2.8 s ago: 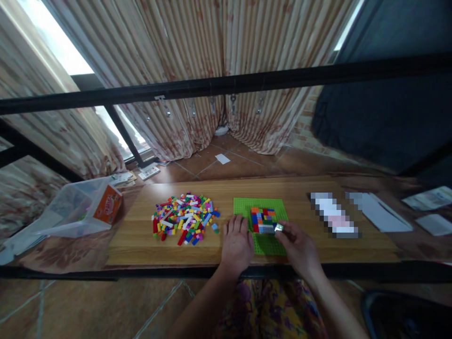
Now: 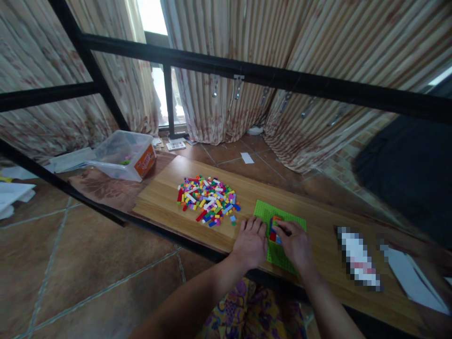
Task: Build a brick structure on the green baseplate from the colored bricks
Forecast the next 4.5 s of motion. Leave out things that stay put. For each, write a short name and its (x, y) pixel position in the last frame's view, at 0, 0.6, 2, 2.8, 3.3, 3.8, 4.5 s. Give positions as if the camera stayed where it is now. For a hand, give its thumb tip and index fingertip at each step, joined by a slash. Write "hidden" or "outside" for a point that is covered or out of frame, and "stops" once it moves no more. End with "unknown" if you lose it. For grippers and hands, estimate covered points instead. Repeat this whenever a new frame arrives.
long white brick: hidden hidden (189, 198) (189, 198) (191, 198) (256, 217) (300, 224)
left hand: (268, 239)/(268, 227) (267, 243)/(271, 225) (269, 253)/(269, 231) (269, 242)/(269, 230) (266, 241)/(269, 230) unknown
right hand: (274, 225)/(275, 224) (276, 259)/(272, 253) (234, 210)/(225, 203) (204, 202)/(201, 201) (196, 200)/(195, 201) (260, 226)/(254, 219) (307, 227)/(299, 223)

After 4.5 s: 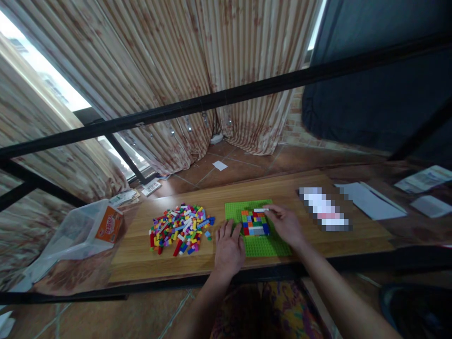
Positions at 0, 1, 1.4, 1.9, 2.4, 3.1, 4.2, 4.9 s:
long red brick: (177, 249) (177, 249) (177, 249) (177, 249) (177, 249) (177, 249) (173, 252) (254, 240)
left hand: (239, 237)/(242, 225) (237, 237)/(240, 224) (246, 212)/(248, 208) (246, 210)/(251, 215) (246, 209)/(251, 211) (247, 213)/(248, 205) (172, 255)/(174, 256) (251, 250)/(254, 251)
right hand: (266, 210)/(263, 209) (259, 211)/(254, 211) (260, 212)/(254, 212) (259, 212)/(254, 212) (268, 204)/(261, 210) (263, 212)/(263, 215) (266, 210)/(264, 212) (252, 245)/(252, 243)

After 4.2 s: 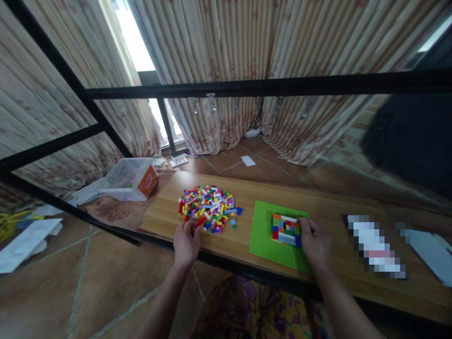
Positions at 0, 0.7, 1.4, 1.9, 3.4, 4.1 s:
long red brick: (198, 223) (286, 245) (286, 221) stops
left hand: (198, 226)/(198, 227) (283, 253)/(284, 254) (274, 246)/(275, 232) stops
right hand: (304, 220)/(297, 221) (286, 249)/(282, 246) (285, 221)/(286, 222) (282, 219)/(283, 221) (287, 224)/(286, 224) (284, 226)/(286, 229)

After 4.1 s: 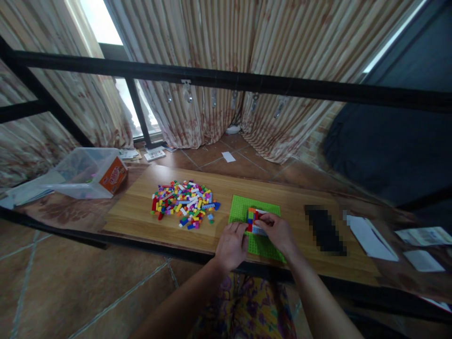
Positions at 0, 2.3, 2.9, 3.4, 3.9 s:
small pink brick: hidden hidden (205, 220) (222, 229) (271, 231)
left hand: (246, 238)/(250, 228) (165, 331)/(197, 312) (157, 225)/(156, 216) (168, 221)/(167, 213) (208, 224)/(210, 216)
right hand: (257, 219)/(259, 221) (197, 227)/(194, 222) (204, 225)/(203, 225) (221, 228)/(220, 225) (273, 231)/(272, 229)

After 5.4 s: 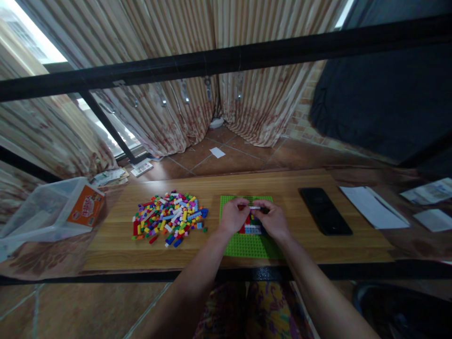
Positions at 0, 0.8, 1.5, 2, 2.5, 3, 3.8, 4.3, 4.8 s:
small magenta brick: hidden hidden hidden (196, 201) (252, 213) (251, 213) (248, 211) (251, 210) (251, 213)
left hand: (246, 208)/(251, 205) (168, 232)/(170, 227) (191, 206)/(194, 206) (198, 203)/(203, 204) (250, 213)/(256, 215) (256, 211)/(255, 214) (250, 211)/(250, 207) (252, 210)/(253, 207) (238, 217)/(239, 208)
right hand: (252, 209)/(252, 205) (286, 217)/(284, 214) (282, 221)/(281, 217) (281, 219)/(279, 217) (282, 217)/(278, 216) (282, 217)/(278, 216) (282, 218)/(278, 216) stops

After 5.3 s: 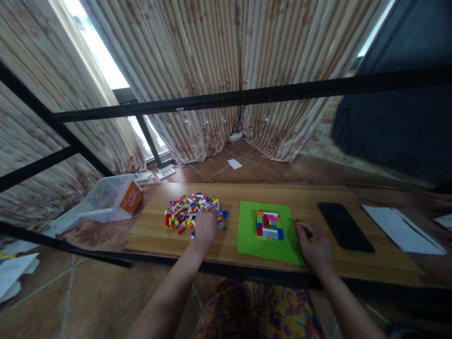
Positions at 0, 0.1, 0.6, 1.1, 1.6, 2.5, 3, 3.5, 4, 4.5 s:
long light blue brick: (216, 215) (216, 215) (215, 215) (217, 209) (222, 247) (210, 247) (217, 233) stops
dark blue brick: (225, 214) (225, 214) (225, 214) (225, 214) (225, 214) (225, 214) (226, 215) (226, 215) (269, 244) (291, 233)
left hand: (213, 218)/(218, 216) (213, 217)/(218, 216) (217, 218)/(221, 213) (216, 218)/(218, 213) (226, 251)/(223, 244) (211, 252)/(216, 249) (210, 237)/(214, 229) (202, 237)/(204, 233) stops
right hand: (299, 227)/(296, 226) (299, 227)/(296, 226) (299, 227)/(296, 226) (298, 228)/(296, 227) (274, 238)/(274, 233) (227, 229)/(225, 230) (230, 214)/(225, 214) (229, 216)/(227, 216) (272, 246)/(268, 241) (294, 233)/(291, 232)

